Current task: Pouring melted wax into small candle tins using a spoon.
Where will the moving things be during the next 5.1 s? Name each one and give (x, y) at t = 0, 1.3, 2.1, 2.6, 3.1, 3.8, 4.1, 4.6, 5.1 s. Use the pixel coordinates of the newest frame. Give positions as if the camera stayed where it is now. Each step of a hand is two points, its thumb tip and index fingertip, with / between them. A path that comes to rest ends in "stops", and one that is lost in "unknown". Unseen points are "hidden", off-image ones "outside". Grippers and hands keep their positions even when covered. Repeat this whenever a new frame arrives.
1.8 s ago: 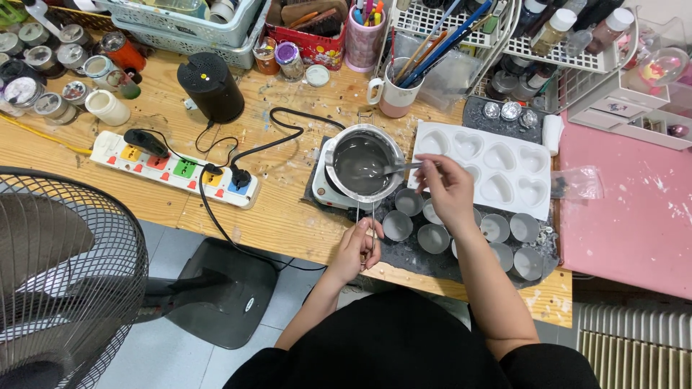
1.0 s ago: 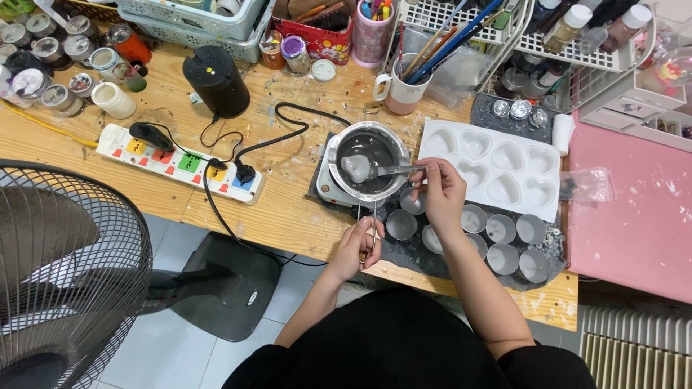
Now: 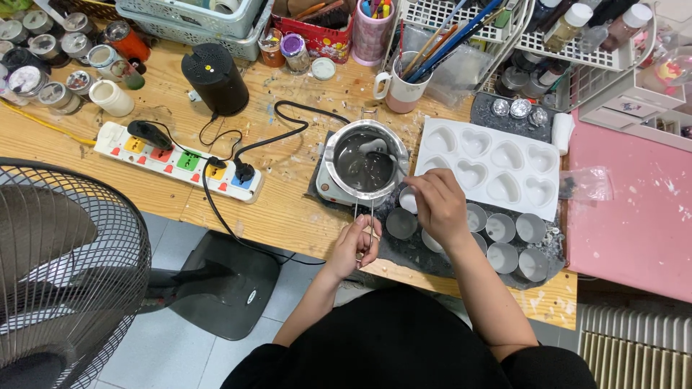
metal spoon: (391, 157) (389, 176) (368, 176) (369, 174) (396, 154) (393, 160) stops
small round metal candle tin: (439, 208) (439, 208) (439, 208) (439, 208) (439, 208) (439, 208) (442, 209) (431, 171) (361, 159)
right hand: (412, 186)/(407, 179) (401, 192)/(397, 185) (385, 193)/(377, 184) (387, 195)/(384, 185) (418, 163)/(412, 157) (454, 210)/(456, 199) (452, 203)/(454, 200) (446, 158)/(452, 155) (376, 146)/(376, 144)

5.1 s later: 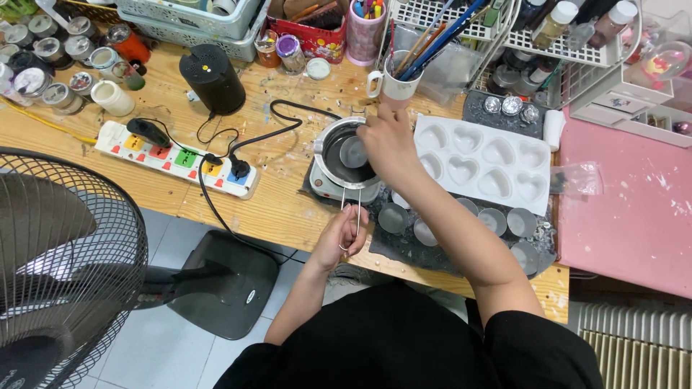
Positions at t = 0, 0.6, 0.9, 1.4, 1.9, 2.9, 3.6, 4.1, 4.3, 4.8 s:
metal spoon: (384, 155) (381, 155) (388, 150) (388, 149) (385, 162) (379, 165) (367, 138) (369, 145) (373, 153) (381, 153)
small round metal candle tin: (354, 152) (343, 153) (343, 153) (340, 161) (345, 165) (360, 154) (357, 159) (342, 159) (338, 155) (347, 148)
left hand: (346, 207)/(364, 222) (349, 207)/(367, 223) (349, 207)/(368, 223) (350, 207)/(369, 224) (349, 207)/(368, 223) (348, 207)/(367, 223) (327, 197)/(350, 218) (325, 198)/(338, 219) (332, 199)/(348, 220) (362, 203)/(386, 218)
right hand: (369, 140)/(368, 138) (396, 152)/(391, 148) (405, 155)/(398, 147) (415, 149)/(406, 145) (403, 162)/(397, 158) (390, 173)/(385, 163) (395, 153)/(377, 147) (398, 155)/(378, 152) (394, 159)/(382, 152) (383, 140)/(386, 139)

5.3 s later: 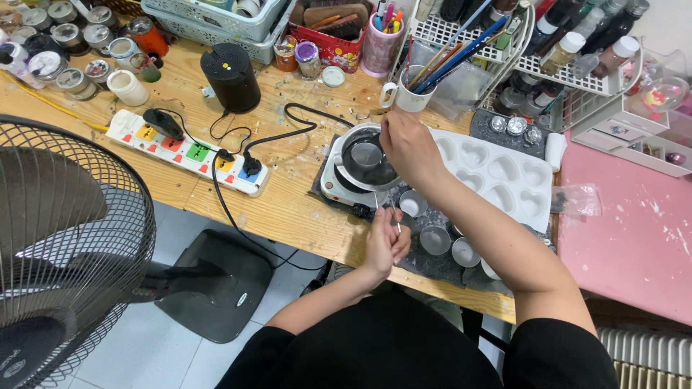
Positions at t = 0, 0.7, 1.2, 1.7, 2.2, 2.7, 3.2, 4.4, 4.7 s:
metal spoon: (384, 153) (369, 139) (390, 151) (394, 164) (408, 149) (384, 146) hidden (363, 148) (377, 162)
small round metal candle tin: (365, 155) (360, 169) (363, 167) (361, 156) (383, 154) (381, 160) (385, 166) (365, 161) (374, 169)
left hand: (377, 207)/(400, 221) (350, 203)/(363, 226) (354, 203)/(369, 226) (362, 204)/(378, 226) (356, 207)/(367, 220) (315, 182)/(330, 169) (313, 177)/(331, 170) (321, 185)/(336, 175) (323, 188)/(336, 176)
right hand: (382, 126)/(389, 127) (399, 147)/(385, 144) (413, 160)/(403, 154) (398, 158)/(400, 160) (432, 146)/(428, 150) (384, 135)/(387, 130) (375, 154)/(372, 151) (370, 148)/(369, 142) (392, 169)/(386, 165)

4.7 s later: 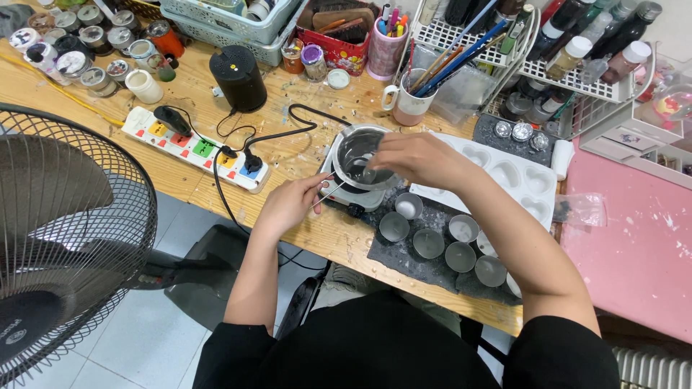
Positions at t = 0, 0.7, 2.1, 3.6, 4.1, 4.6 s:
metal spoon: (364, 163) (382, 167) (376, 171) (391, 167) (393, 156) (403, 164)
small round metal candle tin: (361, 170) (369, 158) (356, 166) (351, 172) (368, 173) (378, 168)
left hand: (316, 187)/(330, 176) (360, 222)/(361, 203) (372, 222)/(379, 231) (370, 222)/(377, 230) stops
right hand: (379, 170)/(373, 166) (399, 174)/(393, 166) (397, 184)/(391, 176) (414, 162)/(409, 165) (405, 158)/(403, 156) (438, 156)/(426, 161)

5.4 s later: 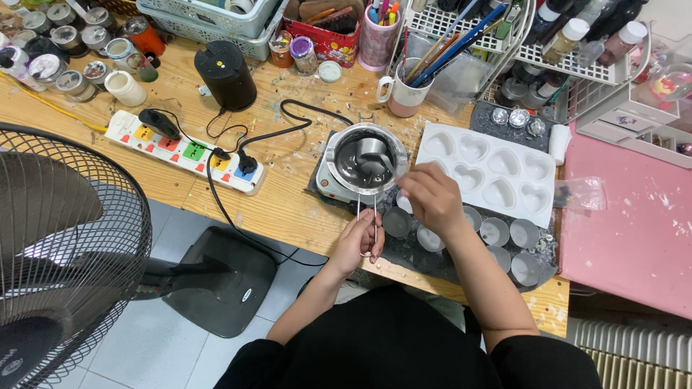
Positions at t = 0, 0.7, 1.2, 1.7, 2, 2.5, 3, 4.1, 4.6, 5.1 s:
metal spoon: (387, 164) (382, 173) (393, 165) (386, 180) (393, 171) (394, 166) (394, 160) (390, 170) (384, 157) (378, 177)
small round metal candle tin: (371, 150) (373, 152) (371, 152) (364, 157) (366, 150) (367, 153) (362, 157) (374, 170) (367, 161) (356, 170)
right hand: (401, 186)/(401, 180) (394, 197)/(391, 186) (408, 175)/(406, 173) (400, 199)/(399, 191) (408, 168)/(403, 170) (411, 150)/(405, 153) (408, 164)/(407, 162) (397, 172)/(398, 168) (392, 174)/(392, 167) (388, 181)/(389, 175)

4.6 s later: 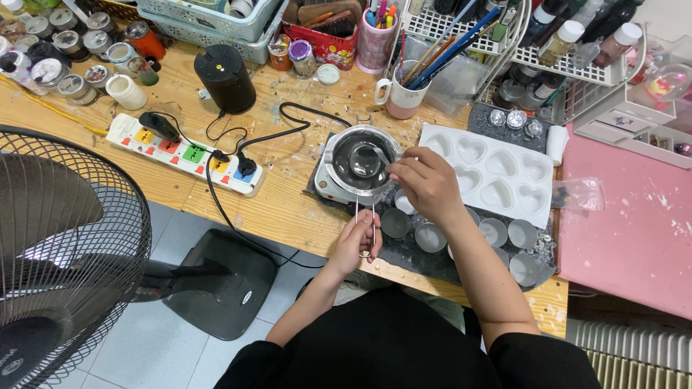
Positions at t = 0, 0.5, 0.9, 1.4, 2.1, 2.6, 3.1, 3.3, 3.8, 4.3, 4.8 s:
metal spoon: (382, 158) (376, 178) (380, 157) (392, 168) (372, 167) (368, 170) (379, 160) (387, 169) (393, 169) (374, 167) (384, 156)
right hand: (389, 175)/(390, 168) (386, 181)/(386, 176) (388, 174)/(390, 169) (399, 172)/(401, 170) (378, 175)/(380, 172) (370, 172)/(373, 167) (386, 158)/(388, 158) (402, 179)/(401, 178) (406, 190)/(408, 184) (376, 175)/(381, 172) (394, 163)/(395, 162)

